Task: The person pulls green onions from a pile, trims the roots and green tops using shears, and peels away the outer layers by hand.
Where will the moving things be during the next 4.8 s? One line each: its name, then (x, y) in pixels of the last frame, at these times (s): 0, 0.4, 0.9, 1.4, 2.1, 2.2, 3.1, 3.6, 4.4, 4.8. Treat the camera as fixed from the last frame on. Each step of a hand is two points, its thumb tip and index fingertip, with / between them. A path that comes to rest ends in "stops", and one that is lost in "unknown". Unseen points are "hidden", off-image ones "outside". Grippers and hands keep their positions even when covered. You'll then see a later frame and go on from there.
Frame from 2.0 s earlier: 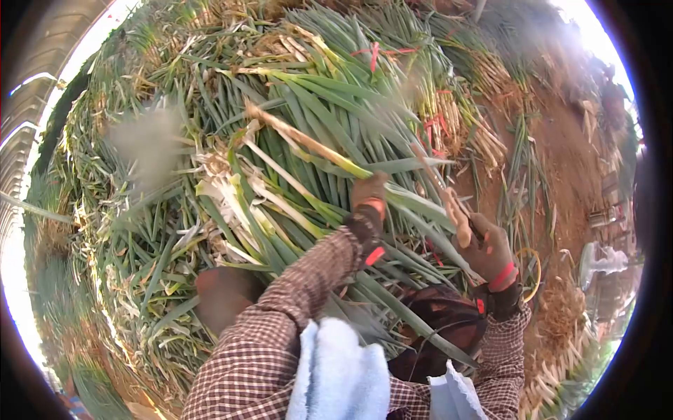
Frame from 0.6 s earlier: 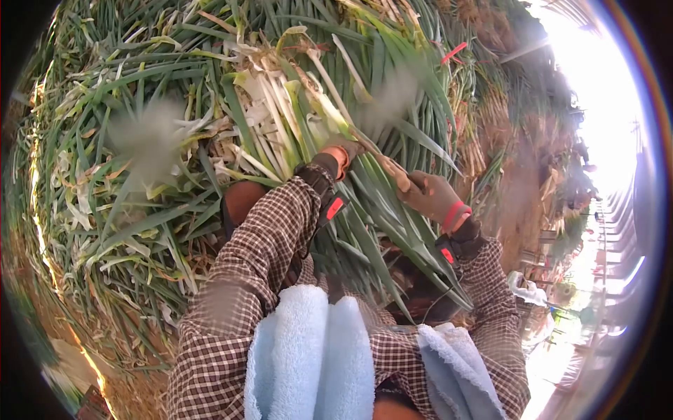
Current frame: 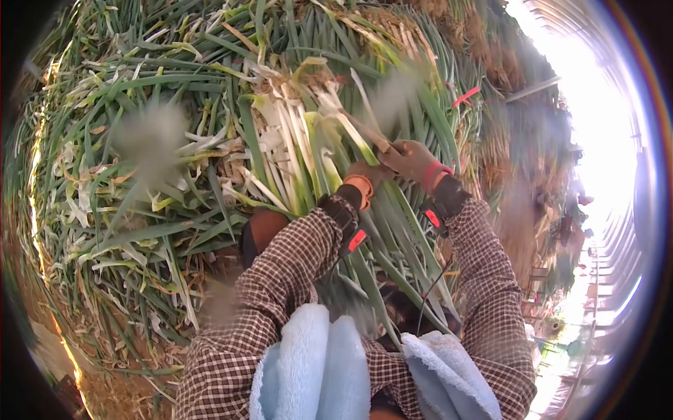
rusty shears: (376, 140) (409, 141) (382, 148) (367, 136) (375, 155) (384, 167) (446, 103) (449, 129) (417, 198) (408, 193)
green onion: (370, 163) (392, 156) (383, 170) (379, 177) (381, 186) (380, 188) (370, 160) stops
green onion: hidden hidden hidden hidden hidden hidden (408, 65) (390, 72) (395, 158) (385, 161)
left hand: (391, 167)/(378, 175) (406, 154)/(401, 161) (396, 173)/(387, 181) (397, 178)/(383, 187) (396, 185)/(389, 189) (393, 187)/(386, 191) (388, 97)/(384, 91) (401, 83)/(394, 78) (400, 174)/(398, 161) (390, 166)/(379, 158)
right hand: (382, 154)/(389, 162) (418, 159)/(428, 162) (394, 163)/(401, 160) (377, 147)/(382, 150) (389, 166)/(388, 171) (396, 178)/(394, 182) (449, 111)/(443, 114) (451, 147)/(451, 145) (423, 222)/(428, 214) (416, 215)/(421, 209)

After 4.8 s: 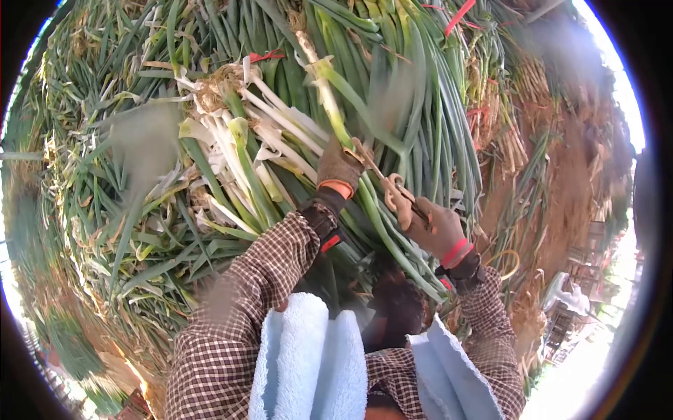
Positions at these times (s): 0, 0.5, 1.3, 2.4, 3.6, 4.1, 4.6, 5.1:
rusty shears: (392, 191) (379, 144) (369, 131) (365, 136) outside (390, 5) (370, 28) (375, 65)
green onion: (350, 150) (361, 147) (366, 151) (344, 167) (342, 159) (342, 159) hidden hidden
bunch of green onions: (405, 58) (405, 58) (405, 58) (405, 58) (383, 40) (367, 47) (361, 79) (364, 116)
left hand: (367, 151)/(351, 141) (374, 152)/(370, 134) (380, 160)/(367, 156) (366, 170)/(368, 167) outside (321, 10)/(322, 20) (307, 73)/(317, 73) (307, 118)/(318, 113)
right hand: (406, 225)/(416, 212) (389, 178)/(403, 170) (383, 159)/(396, 148) (380, 168)/(390, 161) (429, 4)/(434, 11) (385, 11)/outside (378, 51)/(379, 40) (389, 92)/(386, 69)

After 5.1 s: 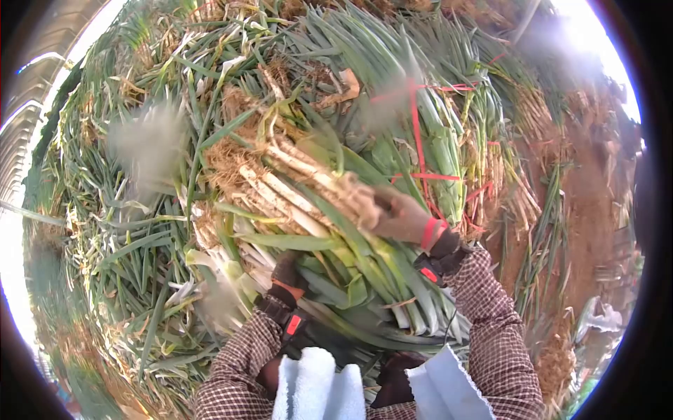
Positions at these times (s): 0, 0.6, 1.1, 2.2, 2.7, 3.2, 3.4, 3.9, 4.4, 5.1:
rusty shears: (352, 192) (333, 140) (357, 158) (459, 285) (415, 307) (389, 316) (364, 295) (350, 285) (341, 293) (347, 284)
bunch of green onions: (349, 244) (350, 234) (357, 231) (377, 212) stops
green onion: hidden hidden hidden (304, 268) (319, 253) (306, 274) (311, 266) (320, 249) (310, 259) (309, 253)
left hand: (295, 251)/(307, 241) (302, 244)/(308, 238) (306, 240)/(312, 234) (324, 280)/(311, 265) (342, 242)/(313, 241) (304, 267)/(308, 265) (329, 260)/(325, 253) (332, 254)/(318, 251) (324, 266)/(307, 261) (325, 261)/(307, 256)
right hand: (368, 224)/(366, 192) (342, 157)/(354, 162) (367, 181)/(382, 175) (449, 309)/(446, 309) (424, 339)/(435, 324) (404, 342)/(415, 325) (380, 320)/(392, 303) (367, 313)/(379, 295) (358, 317)/(370, 300) (366, 312)/(376, 295)

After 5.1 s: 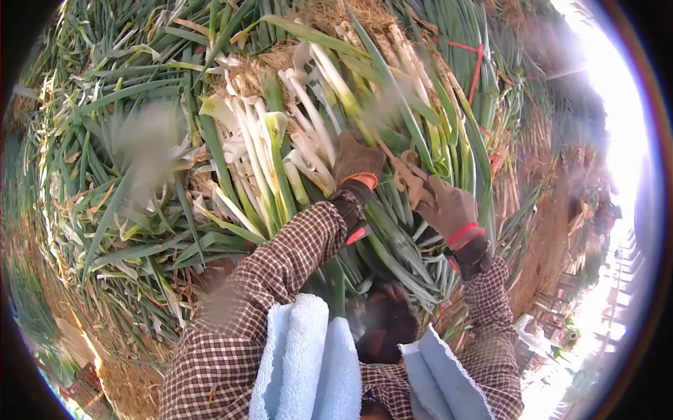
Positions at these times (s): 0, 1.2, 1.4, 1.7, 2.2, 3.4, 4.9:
rusty shears: (406, 173) (394, 165) (373, 140) (339, 90) (325, 83) (334, 141) (476, 243)
green onion: (366, 134) (362, 138) (362, 138) (364, 137) (350, 146) (332, 162) (330, 180)
left hand: (380, 148)/(358, 139) (373, 148)/(367, 139) (375, 148)/(369, 136) (372, 152)/(371, 141) (359, 141)/(357, 151) (344, 157)/(348, 153) (415, 206)/(421, 186)
right hand: (417, 206)/(432, 190) (404, 198)/(418, 182) (381, 167)/(398, 152) (342, 106)/(358, 93) (329, 101)/(351, 94) (343, 162)/(354, 144) (468, 271)/(475, 253)

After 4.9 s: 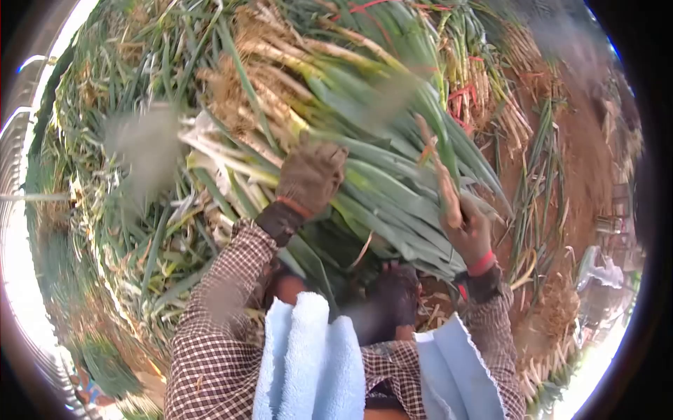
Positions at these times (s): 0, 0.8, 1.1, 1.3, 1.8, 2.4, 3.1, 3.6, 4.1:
rusty shears: (445, 184) (399, 234) (390, 224) (353, 192) (366, 223) (349, 217) (262, 166) (298, 211) (395, 204)
green onion: hidden (347, 193) (352, 187) (349, 179) (333, 170) (340, 164) (322, 176) (291, 188) (313, 199)
left hand: (345, 172)/(344, 152) (371, 225)/(350, 210) (361, 202)/(350, 207) (362, 192)/(355, 191) (331, 177)/(331, 178) (340, 166)/(340, 167) (326, 179)/(332, 185) (290, 186)/(297, 197) (326, 195)/(324, 184)
right hand: (446, 217)/(449, 195) (420, 257)/(424, 237) (410, 246)/(411, 221) (376, 216)/(379, 193) (384, 251)/(388, 223) (361, 240)/(371, 218) (269, 187)/(284, 165) (305, 235)/(315, 218) (405, 232)/(415, 209)

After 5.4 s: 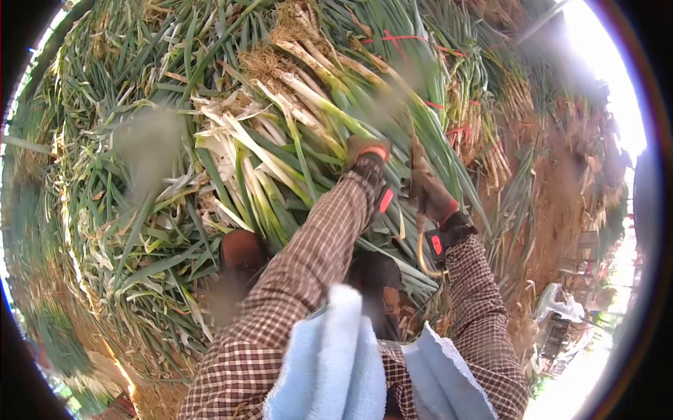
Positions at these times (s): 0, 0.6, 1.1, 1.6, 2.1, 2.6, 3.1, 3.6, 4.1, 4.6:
rusty shears: (417, 155) (394, 199) (518, 258) (401, 272) (374, 257) (328, 202) (290, 152) (292, 144) (356, 218) (414, 224)
thick green onion: (363, 134) (365, 135) (357, 130) (323, 206) (334, 210) (325, 205) (320, 205) (327, 200) (309, 218) (310, 189)
left hand: (378, 147)/(366, 146) (384, 147)/(370, 146) (382, 166)/(381, 143) (335, 215)/(342, 213) (343, 206)/(343, 208) (341, 212)/(333, 205) (336, 209)/(336, 206) (331, 196)/(334, 198) (308, 194)/(325, 205) (318, 191)/(306, 180)
right hand: (413, 174)/(406, 167) (388, 224)/(401, 203) (490, 279)/(511, 258) (411, 303)/(419, 280) (390, 285)/(394, 265) (343, 225)/(351, 210) (299, 170)/(315, 158) (303, 161)/(319, 150) (367, 241)/(371, 235) (422, 245)/(425, 223)

